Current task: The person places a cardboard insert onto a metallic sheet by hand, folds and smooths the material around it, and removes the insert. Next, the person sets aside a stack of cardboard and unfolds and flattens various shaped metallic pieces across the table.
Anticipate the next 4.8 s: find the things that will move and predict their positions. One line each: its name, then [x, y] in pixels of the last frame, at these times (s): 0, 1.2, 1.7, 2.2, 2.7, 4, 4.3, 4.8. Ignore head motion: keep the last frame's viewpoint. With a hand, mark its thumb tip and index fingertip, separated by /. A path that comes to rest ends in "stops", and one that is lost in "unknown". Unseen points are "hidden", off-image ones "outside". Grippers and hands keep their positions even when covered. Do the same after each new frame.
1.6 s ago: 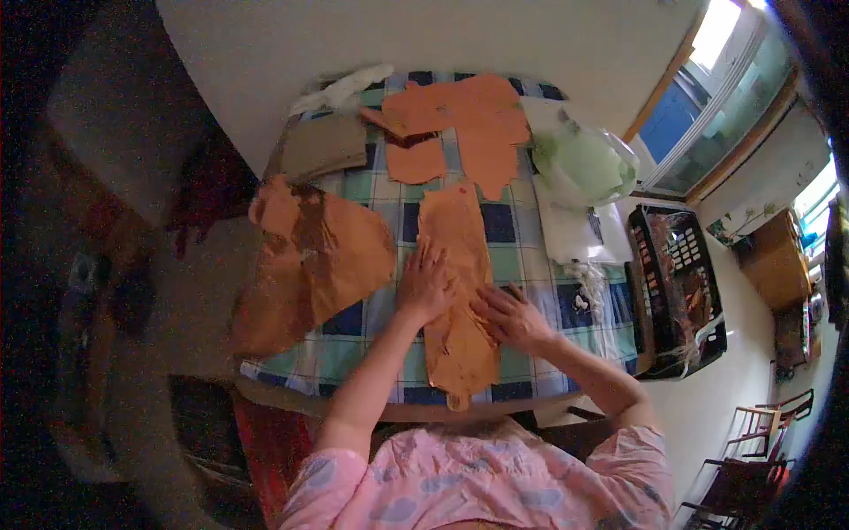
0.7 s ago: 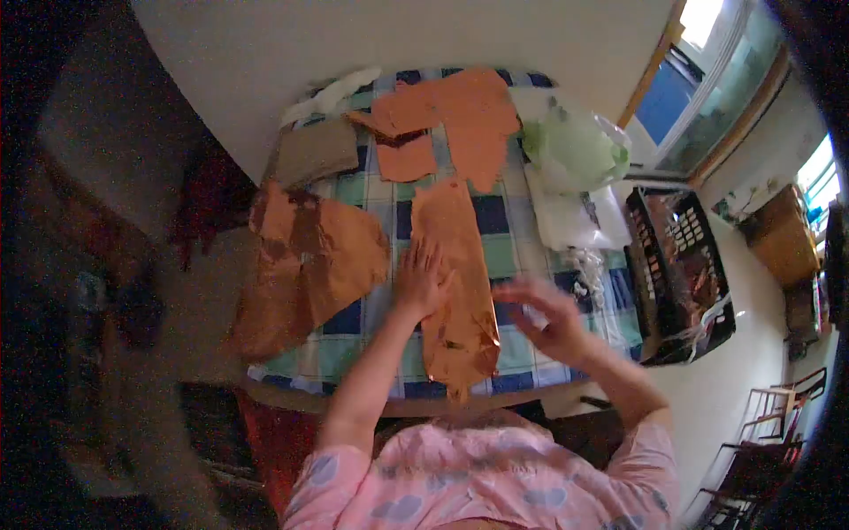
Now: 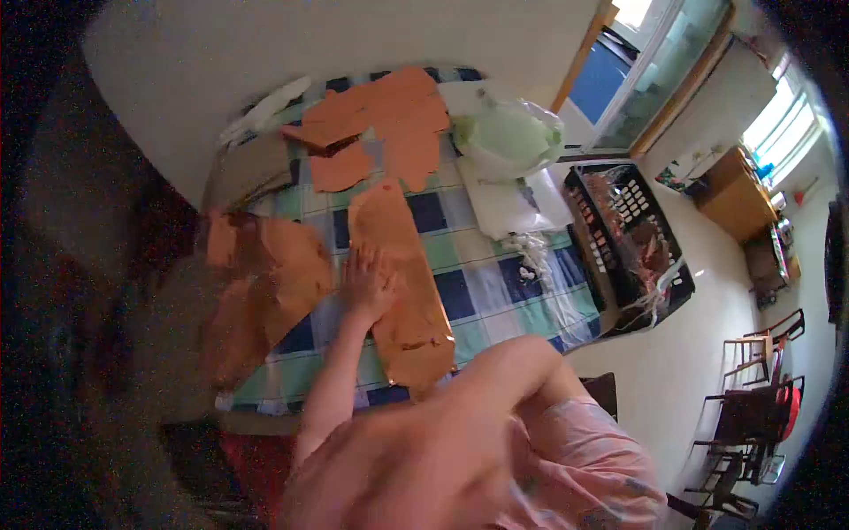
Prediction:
rectangular cardboard insert: [252, 170] [252, 170] [252, 170] [250, 165] [245, 164] [389, 336] stops
left hand: [389, 277]/[376, 249] [251, 173]/[251, 177] [258, 184]/[257, 186] [267, 190]/[264, 182] [243, 174]/[242, 169] outside outside [375, 494]/[379, 485]
right hand: [350, 474]/[326, 474] [397, 233]/[388, 215] [397, 233]/[388, 214] [396, 234]/[387, 215] [393, 233]/[387, 216] outside unknown

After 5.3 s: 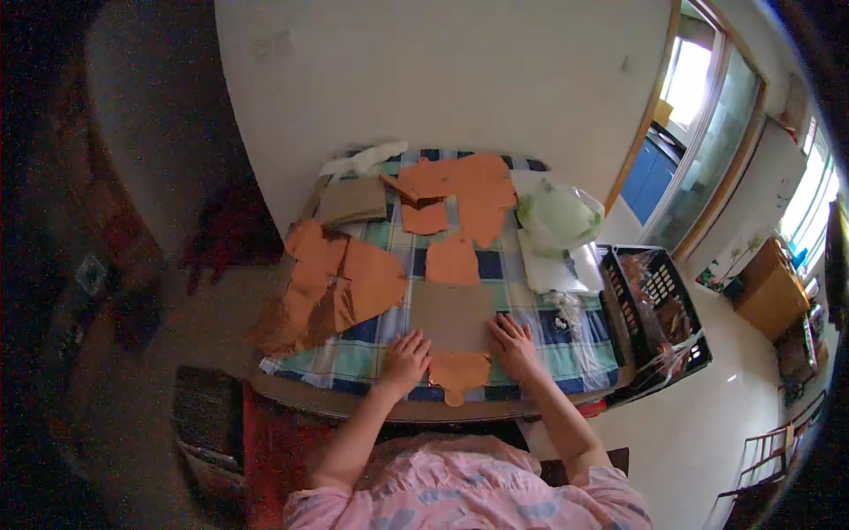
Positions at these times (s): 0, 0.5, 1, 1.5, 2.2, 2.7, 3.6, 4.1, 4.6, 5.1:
long copper foil sheet: [458, 364] [458, 364] [458, 364] [458, 364] [455, 292] [454, 286] [459, 348] [453, 347] [453, 336] [461, 334]
rectangular cardboard insert: [452, 318] [459, 313] [457, 315] [456, 307] [456, 307] [456, 307] [456, 307] [456, 307] [456, 307] [470, 317]
left hand: [427, 357]/[426, 340] [454, 294]/[453, 279] [456, 301]/[452, 282] [459, 337]/[457, 316] [458, 339]/[456, 318] [457, 340]/[457, 318] [464, 349]/[459, 320] [464, 346]/[447, 318] [413, 327]/[410, 311] [453, 321]/[447, 298]
right hand: [493, 343]/[491, 324] [477, 319]/[471, 300] [472, 316]/[467, 297] [472, 318]/[465, 297] [470, 275]/[478, 277] [472, 265]/[474, 263] [490, 318]/[482, 310] [474, 323]/[470, 306] stops

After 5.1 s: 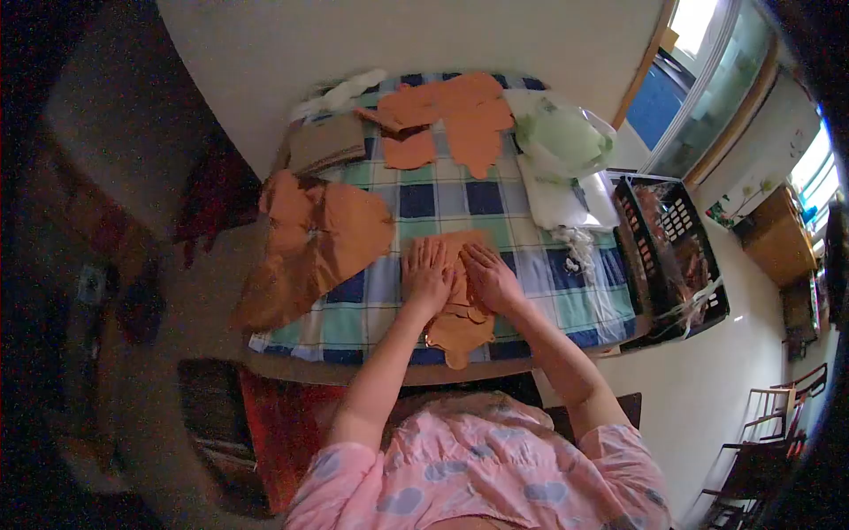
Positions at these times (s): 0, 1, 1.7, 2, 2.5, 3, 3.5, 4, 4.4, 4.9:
long copper foil sheet: [458, 285] [453, 263] [453, 263] [453, 263] [453, 263] [453, 263] [453, 263] [452, 235] stops
rectangular cardboard insert: [466, 267] [497, 282] [494, 256] [525, 336] [450, 292] [453, 300] [456, 312] [460, 334] stops
left hand: [449, 267]/[440, 242] [447, 272]/[438, 243] [445, 244]/[432, 219] [445, 245]/[433, 221] [447, 247]/[434, 221] [407, 230]/[407, 215] [451, 291]/[452, 270] [425, 246]/[415, 252] [426, 257]/[413, 255] [424, 249]/[421, 247]
right hand: [474, 273]/[466, 252] [498, 247]/[503, 243] [506, 242]/[508, 227] [564, 294]/[568, 295] [478, 284]/[475, 262] [464, 308]/[460, 282] [470, 308]/[463, 278] [469, 304]/[464, 277] stops

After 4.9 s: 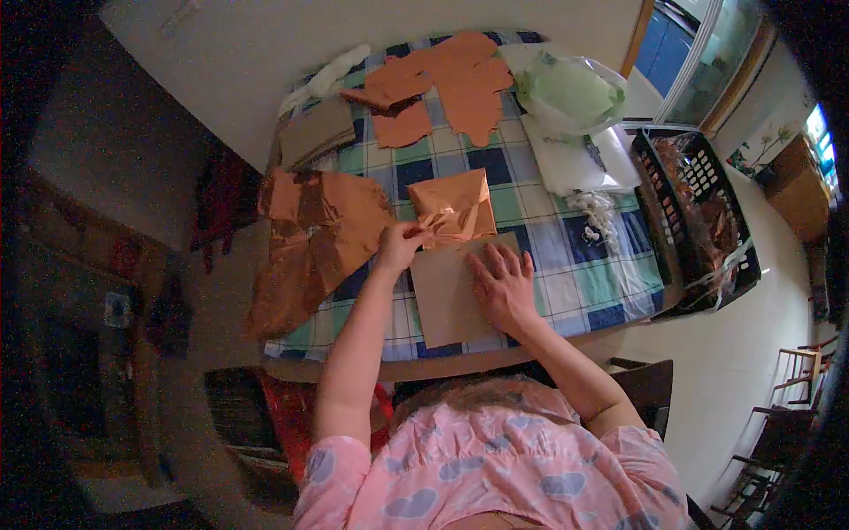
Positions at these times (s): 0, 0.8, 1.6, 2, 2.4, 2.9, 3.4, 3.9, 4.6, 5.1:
long copper foil sheet: [454, 211] [468, 270] [458, 282] [469, 289] [463, 283] [469, 281] [469, 281] [465, 283] [465, 282] [470, 277]
rectangular cardboard insert: [464, 291] [464, 291] [464, 291] [464, 291] [464, 291] [464, 291] [464, 291] [522, 307] [457, 227] [454, 226]
left hand: [428, 232]/[426, 229] [432, 271]/[432, 261] [409, 267]/[402, 251] [463, 263]/[450, 236] [459, 281]/[442, 250] [463, 288]/[440, 256] [457, 296]/[427, 263] stops
right hand: [481, 283]/[473, 256] [520, 263]/[509, 247] [471, 275]/[455, 255] [479, 276]/[458, 252] [473, 281]/[457, 251] [476, 274]/[480, 240] [529, 273]/[539, 252] [589, 275]/[589, 285] [522, 225]/[521, 218] [495, 252]/[501, 243]

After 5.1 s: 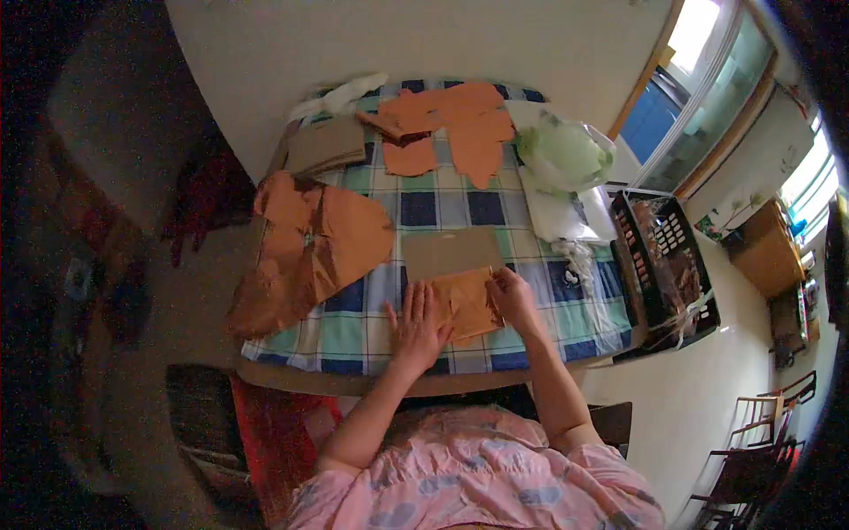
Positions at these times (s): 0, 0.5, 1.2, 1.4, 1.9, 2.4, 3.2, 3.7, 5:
long copper foil sheet: [462, 303] [457, 275] [469, 304] [463, 302] [466, 299] [466, 299] [466, 299] [474, 299] [470, 290]
rectangular cardboard insert: [452, 256] [448, 241] [466, 259] [481, 246] stops
left hand: [449, 324]/[427, 287] [446, 286]/[426, 252] [461, 320]/[436, 284] [456, 315]/[435, 280] [459, 296]/[447, 266] [465, 295]/[456, 264] [458, 297]/[452, 268] [481, 326]/[470, 280] [463, 301]/[469, 279]
right hand: [488, 283]/[492, 276] [498, 252]/[504, 246] [513, 278]/[517, 270] [483, 290]/[494, 265] [473, 297]/[485, 267] [475, 295]/[477, 267] [481, 296]/[486, 268] [516, 341]/[505, 318] [496, 329]/[477, 307]

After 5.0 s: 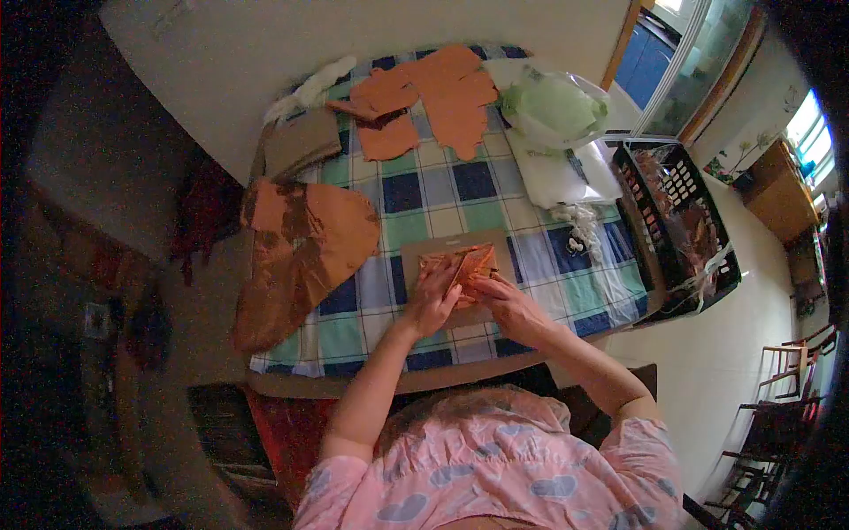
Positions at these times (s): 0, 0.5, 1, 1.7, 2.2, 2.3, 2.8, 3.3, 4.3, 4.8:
left hand: [457, 287]/[462, 262] [455, 286]/[462, 260] [458, 292]/[463, 260] [448, 292]/[454, 279] [441, 283]/[448, 266] [440, 285]/[447, 266] [464, 300]/[470, 267] [476, 307]/[471, 271] [477, 316]/[472, 269] [463, 297]/[467, 265]
right hand: [496, 313]/[473, 292] [473, 331]/[463, 313] [467, 298]/[467, 282] [470, 322]/[457, 299] [458, 317]/[451, 290] [456, 317]/[450, 290] [480, 326]/[475, 310] [558, 280]/[554, 266] [548, 299]/[546, 296] [490, 297]/[489, 288]

